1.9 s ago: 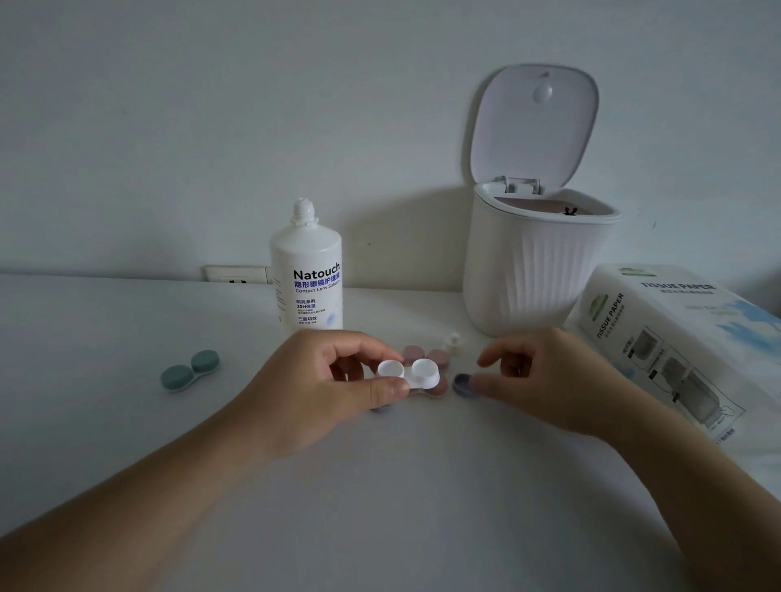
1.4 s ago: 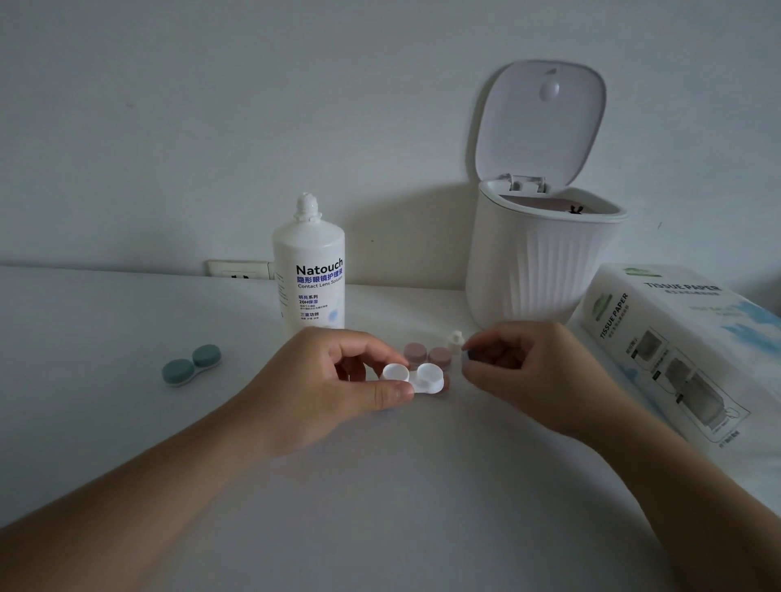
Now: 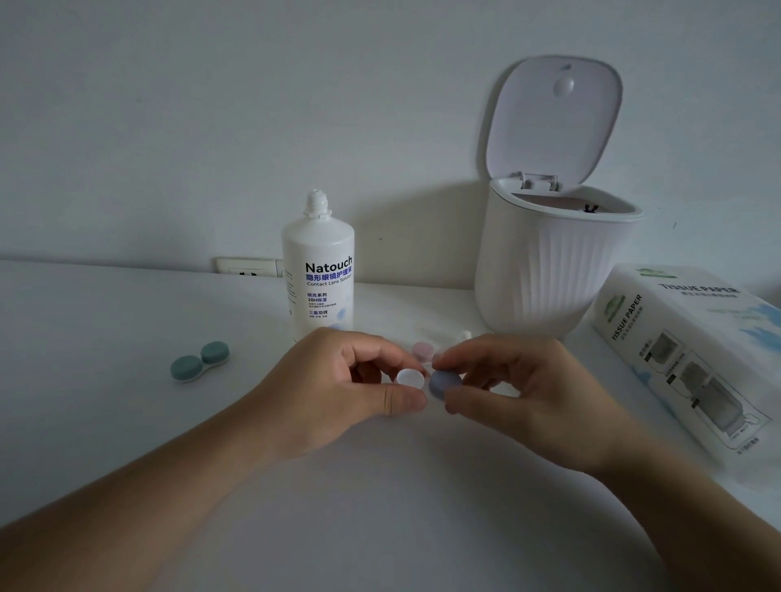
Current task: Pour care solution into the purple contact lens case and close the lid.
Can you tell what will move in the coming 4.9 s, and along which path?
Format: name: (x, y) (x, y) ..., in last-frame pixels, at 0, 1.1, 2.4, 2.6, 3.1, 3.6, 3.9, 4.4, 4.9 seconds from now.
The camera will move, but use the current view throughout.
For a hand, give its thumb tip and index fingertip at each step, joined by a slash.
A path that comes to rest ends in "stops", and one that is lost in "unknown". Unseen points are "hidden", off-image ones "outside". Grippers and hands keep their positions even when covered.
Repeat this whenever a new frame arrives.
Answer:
white base of purple contact lens case: (426, 386) (425, 384) (441, 374) (441, 374) (443, 374) (434, 381) (434, 381) (436, 383) (440, 378)
purple lens case cap: (444, 383) (444, 381) (460, 369) (460, 370) (461, 370) (453, 375) (452, 376) (453, 377) (458, 370)
purple lens case cap: (392, 396) (392, 396) (392, 396) (392, 396) (405, 380) (418, 365) (418, 370) (420, 374) (424, 367)
left hand: (431, 403)/(432, 375) (427, 401)/(425, 375) (413, 407)/(412, 357) (405, 400)/(408, 363) (393, 336)/(412, 330) (426, 384)/(416, 350) (425, 389)/(421, 359) (418, 389)/(436, 363) (412, 380)/(427, 356)
right hand: (437, 395)/(436, 373) (439, 397)/(437, 370) (451, 385)/(441, 363) (449, 386)/(439, 365) (447, 384)/(441, 363) (440, 394)/(436, 372) (438, 394)/(433, 370) (438, 397)/(435, 371) (442, 387)/(438, 363)

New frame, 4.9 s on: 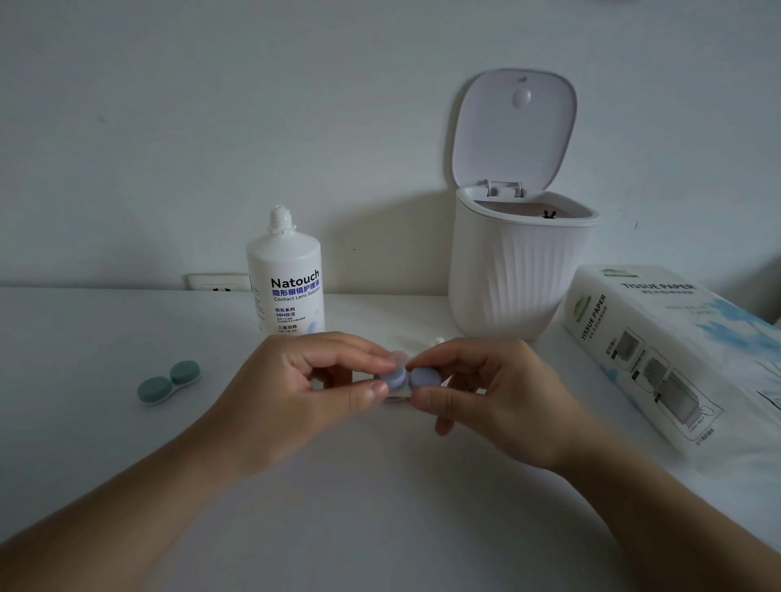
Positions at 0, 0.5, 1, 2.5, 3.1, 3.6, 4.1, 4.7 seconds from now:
white base of purple contact lens case: (408, 387) (405, 388) (407, 386) (404, 390) (401, 393) (399, 401) (397, 417) (386, 409)
purple lens case cap: (425, 378) (424, 381) (424, 378) (423, 382) (418, 387) (418, 390) (413, 412) (399, 402)
purple lens case cap: (392, 377) (389, 378) (389, 375) (387, 380) (384, 384) (382, 393) (383, 408) (370, 404)
left hand: (380, 390)/(394, 366) (392, 393)/(396, 369) (393, 400)/(398, 338) (391, 394)/(390, 372) (396, 407)/(385, 380) (399, 423)/(394, 393) (392, 426)/(400, 398) (382, 413)/(372, 400)
right hand: (410, 396)/(406, 372) (410, 397)/(403, 375) (411, 395)/(404, 374) (408, 399)/(405, 378) (406, 410)/(401, 380) (408, 411)/(398, 384) (404, 437)/(395, 405) (420, 403)/(420, 392)

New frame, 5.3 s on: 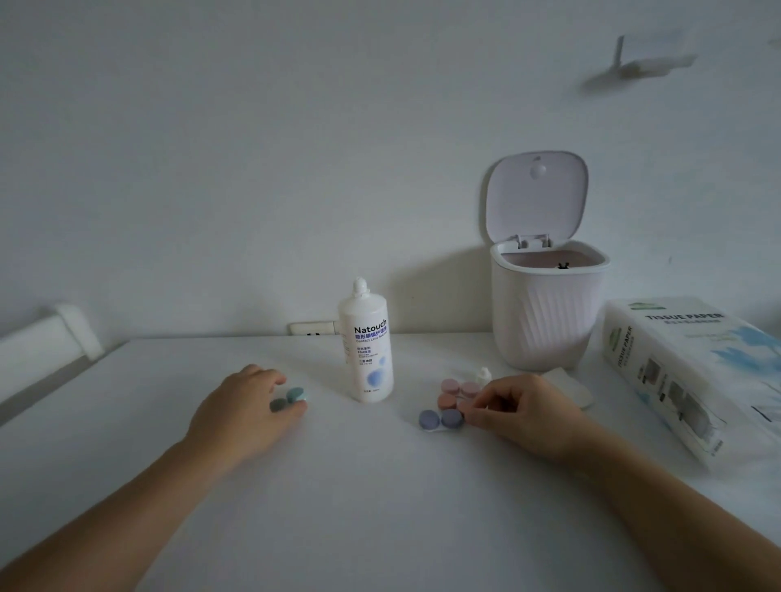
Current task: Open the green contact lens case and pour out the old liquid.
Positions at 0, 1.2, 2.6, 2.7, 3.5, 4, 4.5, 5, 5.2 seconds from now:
white base of green contact lens case: (288, 404) (451, 428) (449, 455) stops
green lens case cap: (295, 395) (463, 424) (461, 450) (458, 448) (459, 447) (461, 449) (464, 448) (485, 414) (488, 415)
green lens case cap: (277, 404) (438, 423) (438, 448) stops
left hand: (300, 402)/(285, 384) (448, 445)/(445, 421) (450, 469)/(454, 445) (451, 472)/(453, 447) (450, 469)/(453, 445) (451, 468)/(455, 443) (452, 470)/(459, 435) (453, 470)/(451, 446) (454, 471)/(451, 447)
right hand: (464, 411)/(473, 418) (457, 446)/(455, 421) (462, 465)/(455, 449) (456, 462)/(456, 444) (455, 462)/(467, 444) (452, 468)/(459, 445) (462, 463)/(456, 449) (480, 429)/(481, 415) (486, 426)/(472, 397)

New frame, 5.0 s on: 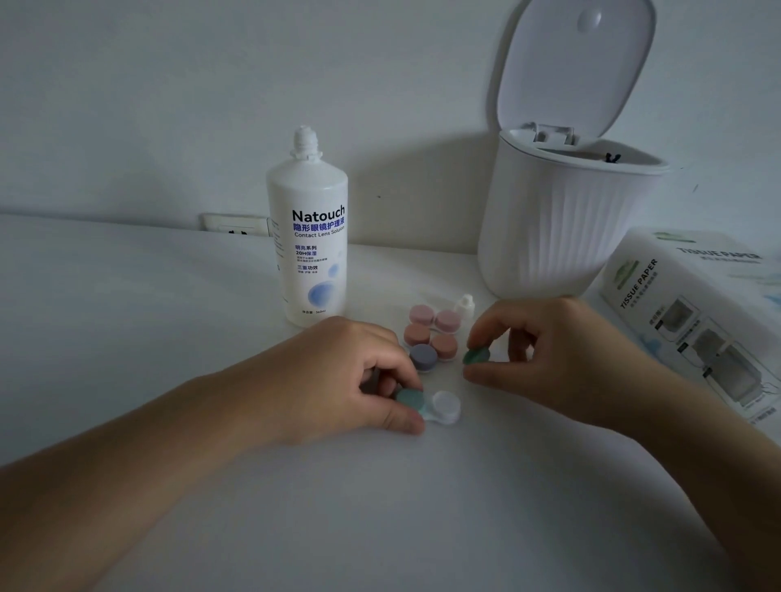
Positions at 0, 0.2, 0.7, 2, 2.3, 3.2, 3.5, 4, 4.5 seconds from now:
green lens case cap: (410, 399) (411, 399) (411, 401) (413, 402) (413, 403) (413, 403) (412, 403) (413, 402) (395, 356)
left hand: (424, 429)/(421, 394) (425, 430)/(422, 396) (424, 430)/(421, 394) (412, 424)/(436, 385) (418, 431)/(439, 379) (413, 427)/(450, 370) (436, 439)/(448, 366) (443, 430)/(445, 381) (420, 392)/(414, 346)
right hand: (464, 375)/(469, 357) (471, 371)/(455, 331) (448, 413)/(438, 373) (443, 430)/(447, 409) (441, 430)/(445, 408) (442, 430)/(446, 407) (442, 433)/(444, 406) (441, 433)/(445, 410) (443, 435)/(447, 412)

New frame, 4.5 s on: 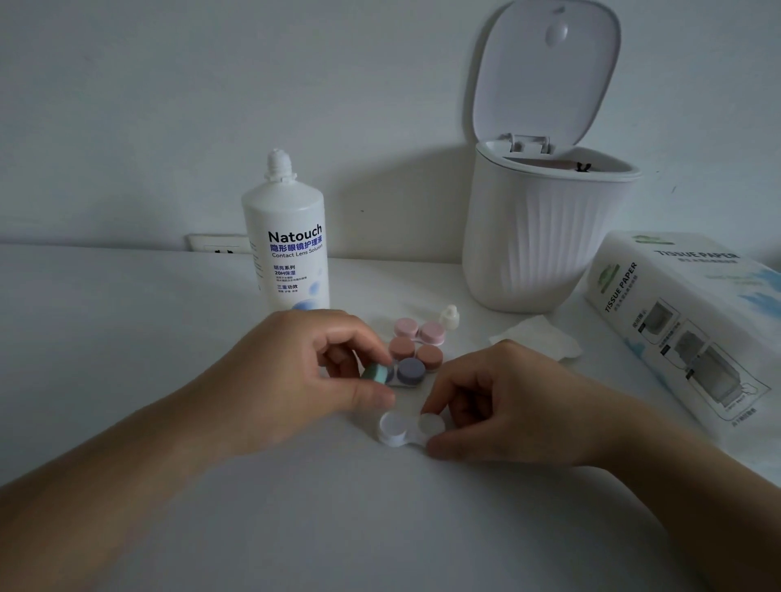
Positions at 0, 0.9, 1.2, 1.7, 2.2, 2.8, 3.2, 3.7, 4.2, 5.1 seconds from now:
white base of green contact lens case: (411, 430) (412, 429) (411, 428) (411, 422) (407, 396) (418, 332) (470, 194) (525, 128) (526, 137) (552, 144)
green lens case cap: (375, 373) (340, 394) stops
white tissue: (538, 338) (538, 338) (538, 338) (528, 351) (521, 340) (546, 317) (554, 310) (557, 309) stops
left hand: (401, 408)/(395, 362) (402, 469)/(401, 412) (404, 452)/(402, 418) (407, 442)/(402, 418) (399, 414)/(396, 395) (406, 342)/(405, 328) (474, 199)/(452, 201) (517, 131)/(512, 126) (531, 128)/(544, 129) (531, 109)/(551, 137)
right hand: (427, 450)/(431, 426) (428, 446)/(429, 422) (428, 444)/(425, 416) (523, 325)/(532, 325) (519, 330)/(524, 336) (534, 302)/(535, 311) (541, 297)/(543, 310) (539, 297)/(546, 311) stops

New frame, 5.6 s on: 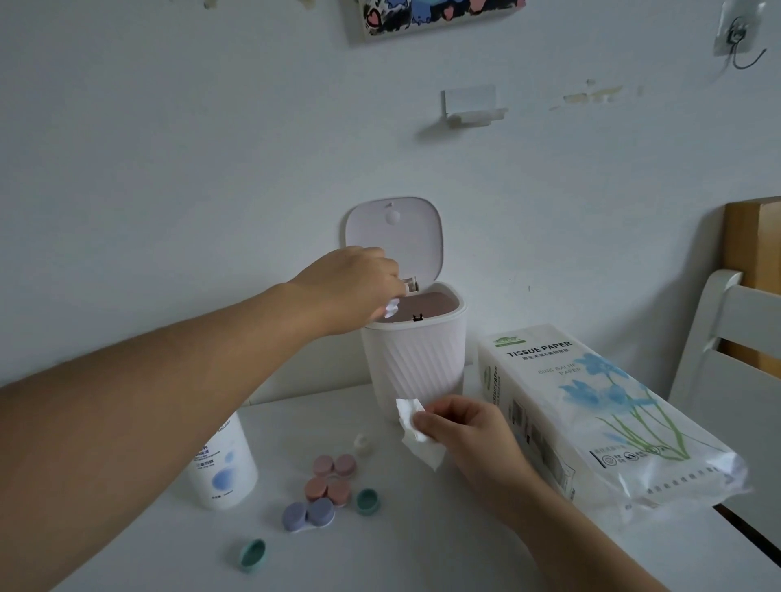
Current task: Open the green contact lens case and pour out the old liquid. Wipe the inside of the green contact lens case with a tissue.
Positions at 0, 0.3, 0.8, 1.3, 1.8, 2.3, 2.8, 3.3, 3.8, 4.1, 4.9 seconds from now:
white base of green contact lens case: (390, 308) (390, 303) (389, 305) (332, 427) (337, 471) (336, 476) (334, 493) (334, 499) (336, 493) (328, 483) (330, 498)
white tissue: (420, 433) (420, 433) (422, 433) (406, 431) (358, 468) (356, 485) (355, 513) (361, 495) (357, 479) (348, 485) (351, 465)
left hand: (402, 294)/(397, 299) (392, 293)/(401, 294) (387, 294)/(386, 301) (326, 442)/(323, 421) (334, 492)/(328, 461) (336, 492)/(331, 460) (334, 502)/(344, 465) (345, 515)/(325, 495) (345, 502)/(320, 500) (337, 495)/(321, 475) (332, 507)/(336, 456)
right hand: (414, 418)/(422, 433) (415, 417)/(421, 432) (415, 417)/(422, 431) (401, 417)/(408, 423) (359, 458)/(352, 453) (350, 473)/(358, 504) (341, 502)/(371, 531) (350, 483)/(367, 514) (353, 469)/(361, 501) (346, 474)/(337, 481) (355, 453)/(340, 462)

